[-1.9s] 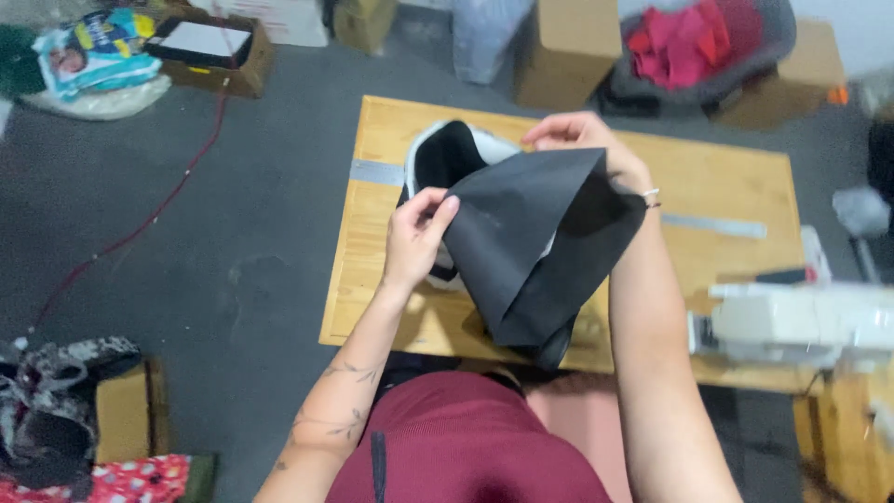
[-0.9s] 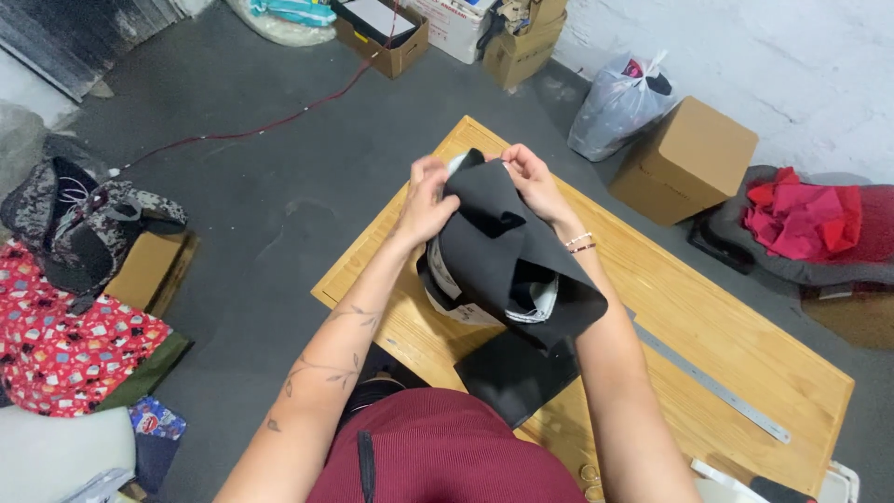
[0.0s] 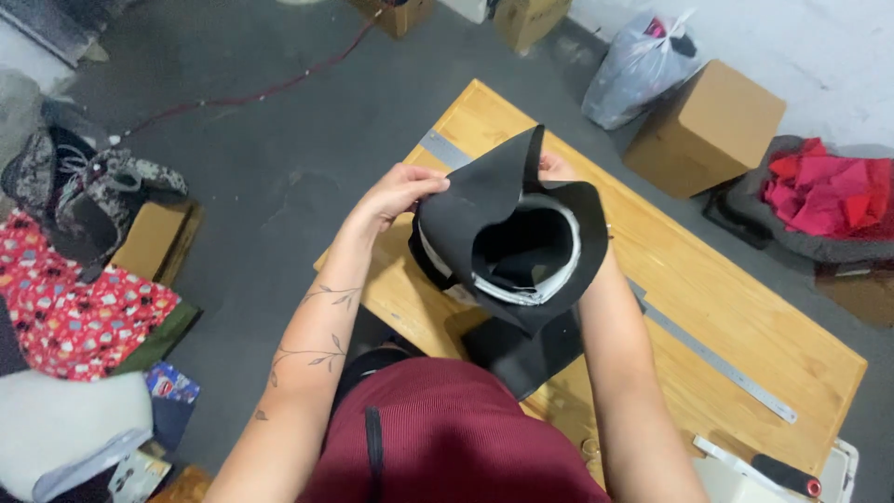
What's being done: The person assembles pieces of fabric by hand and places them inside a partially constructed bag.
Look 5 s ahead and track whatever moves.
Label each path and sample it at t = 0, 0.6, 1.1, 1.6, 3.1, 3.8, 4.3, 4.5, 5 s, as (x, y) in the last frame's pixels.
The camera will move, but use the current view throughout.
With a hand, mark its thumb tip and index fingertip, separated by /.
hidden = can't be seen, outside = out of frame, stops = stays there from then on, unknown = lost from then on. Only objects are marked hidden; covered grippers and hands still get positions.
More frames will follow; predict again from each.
black fabric loop: (508, 226) (500, 223) (502, 253) (513, 234) (510, 217) (499, 222) (486, 243) (491, 250) (490, 251)
white patterned bag with black lining: (496, 260) (496, 260) (501, 266) (513, 250) (489, 225) (468, 227) (464, 245) (473, 247) (476, 247)
left hand: (447, 187)/(452, 182) (433, 190)/(441, 189) (451, 212)/(457, 207) (446, 207)/(452, 204) (431, 249)/(429, 238) (509, 143)/(502, 160) (512, 163)/(511, 166) (511, 156)/(511, 161) (485, 162)/(489, 172)
right hand: (512, 162)/(517, 161) (496, 156)/(508, 150) (530, 206)/(548, 197) (566, 222)/(574, 213) (500, 301)/(512, 285) (556, 238)/(554, 225) (515, 218)/(515, 222) (519, 219)/(511, 231) (546, 243)/(550, 236)

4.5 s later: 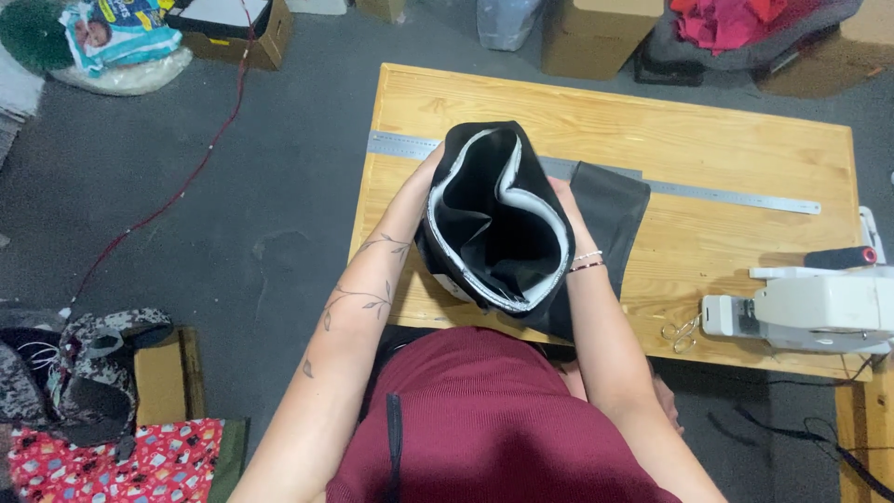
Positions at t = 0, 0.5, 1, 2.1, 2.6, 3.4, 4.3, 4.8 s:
black fabric loop: (497, 217) (497, 218) (499, 215) (444, 204) (433, 215) (447, 197) (451, 209) (442, 216)
white patterned bag with black lining: (493, 221) (495, 223) (497, 221) (442, 208) (432, 220) (442, 203) (450, 216) (445, 220)
left hand: (470, 122)/(470, 127) (453, 140)/(458, 147) (473, 304)/(475, 298) (493, 305)/(480, 283) (494, 300)/(480, 303) (490, 270)/(484, 278) (401, 266)/(391, 226) (400, 249)/(408, 248)
right hand: (509, 175)/(506, 189) (541, 183)/(541, 176) (570, 271)/(556, 272) (513, 257)/(515, 246) (516, 242)/(521, 248) (512, 219)/(521, 220) (507, 246)/(504, 247) (484, 259)/(480, 264)

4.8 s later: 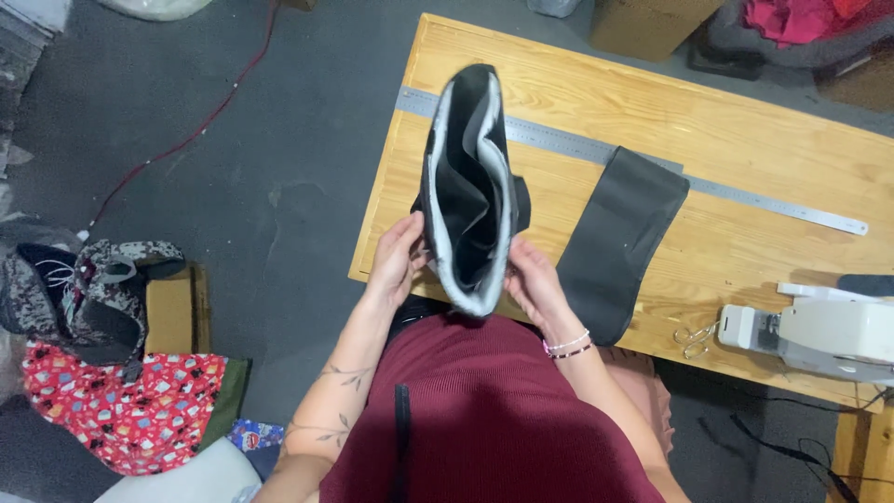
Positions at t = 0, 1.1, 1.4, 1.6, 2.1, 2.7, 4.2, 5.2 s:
black fabric loop: (468, 189) (502, 215) (510, 200) (510, 205) (515, 200) (539, 209) (536, 191) (542, 172)
white patterned bag with black lining: (469, 193) (497, 223) (505, 211) (506, 214) (510, 205) (532, 213) (535, 201) (503, 242)
left hand: (420, 217)/(427, 217) (439, 230)/(445, 236) (450, 225)/(457, 232) (455, 222)/(446, 204) (469, 315)/(474, 287) (488, 288)/(476, 282) (506, 295)/(493, 275) (527, 195)/(533, 184)
right hand: (505, 239)/(501, 244) (522, 269)/(514, 256) (531, 265)/(525, 241) (557, 260)/(576, 244) (510, 288)/(504, 278) (526, 308)/(522, 309) (533, 290)/(519, 273) (551, 200)/(554, 177)

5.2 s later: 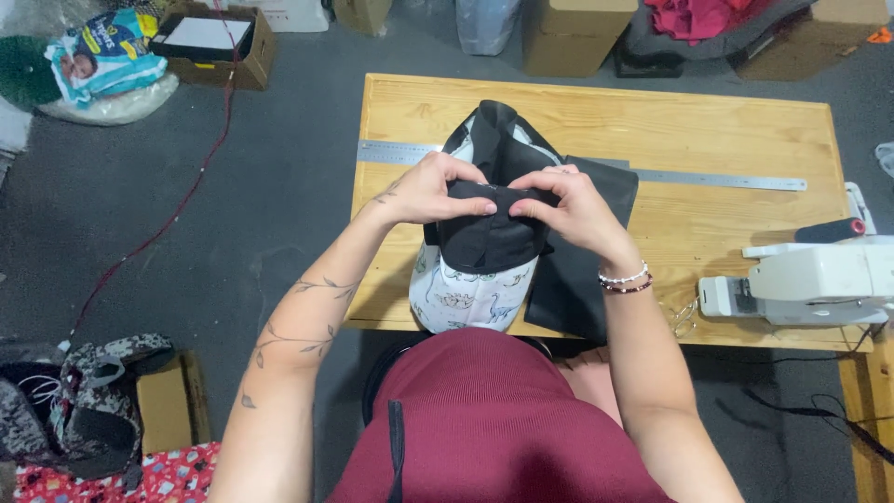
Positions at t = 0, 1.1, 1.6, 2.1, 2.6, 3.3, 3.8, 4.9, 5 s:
black fabric loop: (500, 189) (497, 195) (499, 195) (498, 196) (500, 200) (496, 199) (492, 198) (493, 206) (492, 208)
white patterned bag with black lining: (479, 258) (474, 266) (476, 267) (476, 269) (478, 272) (474, 268) (486, 226) (492, 214) (491, 215)
left hand: (491, 211)/(494, 201) (491, 220)/(496, 206) (487, 280)/(497, 204) (493, 244)/(495, 211) (500, 227)/(502, 214) (492, 242)/(495, 227) (484, 270)/(482, 254) (491, 289)/(493, 284) (491, 297)/(491, 292)
right hand: (514, 212)/(512, 192) (512, 219)/(511, 202) (512, 222)/(512, 203) (514, 225)/(514, 206) (505, 236)/(511, 206) (495, 231)/(500, 222) (491, 268)/(493, 239) (498, 290)/(503, 277) (497, 298)/(501, 291)

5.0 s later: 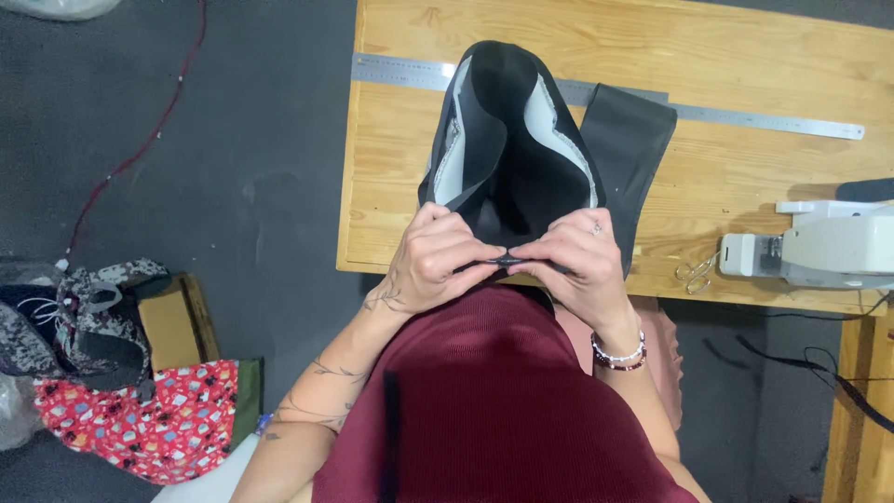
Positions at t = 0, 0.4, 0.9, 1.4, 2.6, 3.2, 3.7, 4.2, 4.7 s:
black fabric loop: (511, 156) (511, 155) (510, 132) (514, 128) (536, 134) (529, 136) (532, 136) stops
white patterned bag with black lining: (510, 165) (511, 163) (509, 136) (514, 131) (535, 144) (528, 144) (531, 144) stops
left hand: (502, 261)/(503, 255) (499, 262)/(505, 254) (502, 225)/(501, 217) (526, 222)/(522, 212) (534, 243)/(535, 235) (531, 248)/(524, 241) (532, 250)/(532, 247) (534, 249)/(533, 242) (532, 239)/(533, 234)
right hand: (509, 263)/(514, 254) (505, 261)/(510, 255) (562, 221)/(587, 216) (533, 232)/(529, 240) (547, 253)/(553, 224) (533, 249)/(535, 236) (541, 245)/(539, 229) (541, 235)/(541, 232) (546, 234)/(564, 205)

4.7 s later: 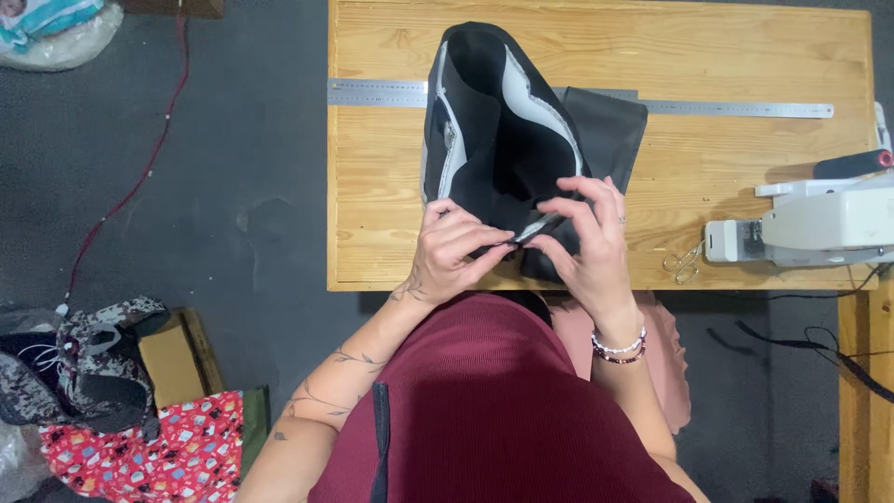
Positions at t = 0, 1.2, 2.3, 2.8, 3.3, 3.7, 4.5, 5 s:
black fabric loop: (503, 140) (508, 132) (508, 131) (512, 132) (514, 134) (514, 134) (510, 137) (473, 166)
white patterned bag with black lining: (503, 147) (505, 140) (481, 225) (484, 226) (484, 231) (483, 232) (494, 191) (488, 192)
left hand: (509, 243)/(510, 237) (500, 217)/(501, 207) (491, 221)/(472, 212) (494, 222)/(476, 214) (499, 224)/(480, 219) (497, 227)/(479, 221) (500, 238)/(499, 228) (508, 254)/(504, 251)
right hand: (524, 237)/(537, 206) (512, 246)/(511, 248) (578, 183)/(501, 170) (583, 190)/(503, 174) (588, 195)/(505, 176) (587, 199)/(504, 178) (523, 222)/(512, 207) (565, 235)/(560, 229)

